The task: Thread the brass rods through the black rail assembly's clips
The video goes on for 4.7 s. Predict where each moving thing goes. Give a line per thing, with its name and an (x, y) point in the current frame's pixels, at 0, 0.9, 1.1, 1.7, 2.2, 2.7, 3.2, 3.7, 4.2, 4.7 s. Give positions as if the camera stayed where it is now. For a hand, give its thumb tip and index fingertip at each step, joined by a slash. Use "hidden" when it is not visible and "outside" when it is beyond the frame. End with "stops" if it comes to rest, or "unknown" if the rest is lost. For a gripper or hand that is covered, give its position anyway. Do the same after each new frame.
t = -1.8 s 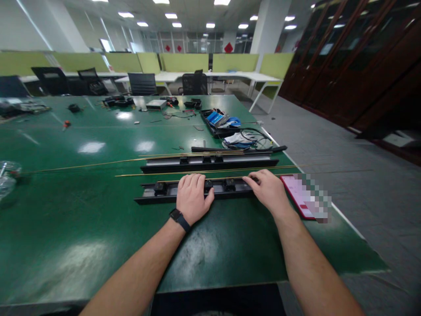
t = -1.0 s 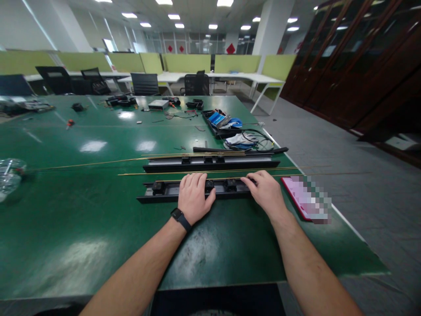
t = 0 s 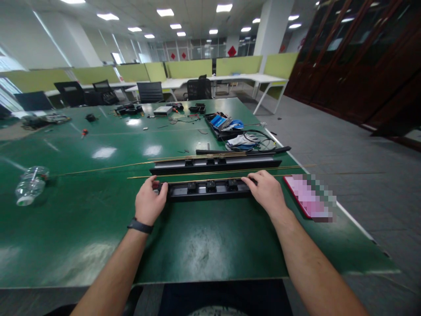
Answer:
left hand: (166, 183)/(157, 176) (166, 182)/(163, 181) (166, 182)/(163, 181) (166, 182)/(162, 182) (165, 182)/(161, 182) (165, 182)/(161, 183) (165, 182)/(162, 184) (168, 185)/(157, 178) (169, 185)/(159, 178) (172, 186)/(161, 178)

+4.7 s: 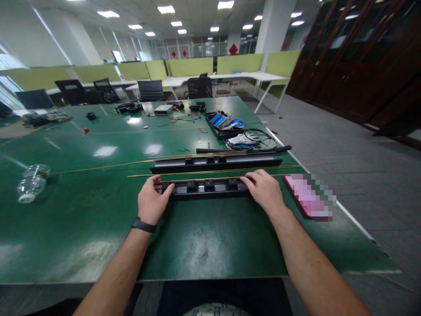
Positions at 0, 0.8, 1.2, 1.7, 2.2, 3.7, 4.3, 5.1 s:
long thin brass rod: (268, 176) (266, 176) (264, 176) (263, 176) (258, 176) (234, 178) (224, 178) (211, 178)
left hand: (172, 184)/(161, 176) (168, 185)/(161, 176) (199, 183)/(193, 171) (216, 186)/(213, 178) stops

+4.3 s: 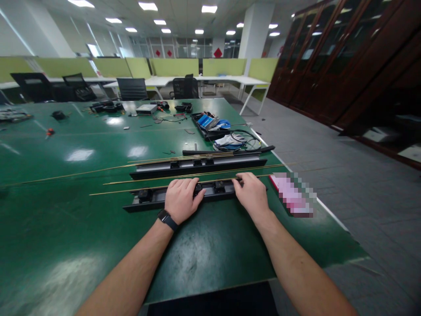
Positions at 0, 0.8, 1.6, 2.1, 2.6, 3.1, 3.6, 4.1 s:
long thin brass rod: (211, 182) (197, 183) (185, 184) (175, 186) (167, 188) (161, 188) (156, 189) (149, 189)

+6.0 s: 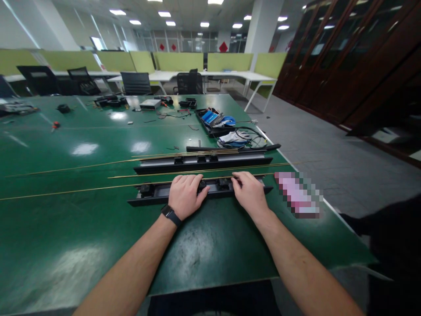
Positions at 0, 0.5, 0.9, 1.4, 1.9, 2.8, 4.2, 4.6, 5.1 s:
long thin brass rod: (130, 185) (129, 186) (128, 185) (125, 185) (125, 186) (120, 186) stops

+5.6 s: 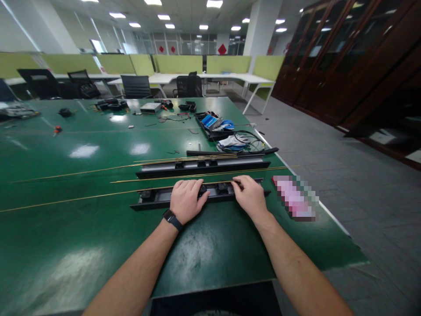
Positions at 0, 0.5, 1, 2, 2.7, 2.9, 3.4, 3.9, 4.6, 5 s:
long thin brass rod: (120, 194) (121, 193) (121, 191) (122, 193) (124, 193) (126, 192) (126, 192) (130, 192) (132, 191) (135, 191)
right hand: (234, 181)/(232, 179) (233, 181)/(230, 180) (234, 181)/(232, 181) (221, 190)/(222, 178) (231, 182)/(229, 182) (234, 181)/(232, 182) (222, 189)/(226, 179) (237, 180)/(233, 181) (236, 179)/(236, 180) (236, 179)/(236, 178)

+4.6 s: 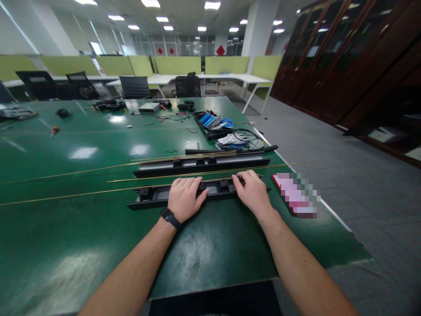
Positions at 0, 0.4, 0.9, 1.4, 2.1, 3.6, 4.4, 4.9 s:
long thin brass rod: (128, 189) (131, 188) (134, 188) (139, 188) (141, 188) (146, 187) (152, 187) (154, 187)

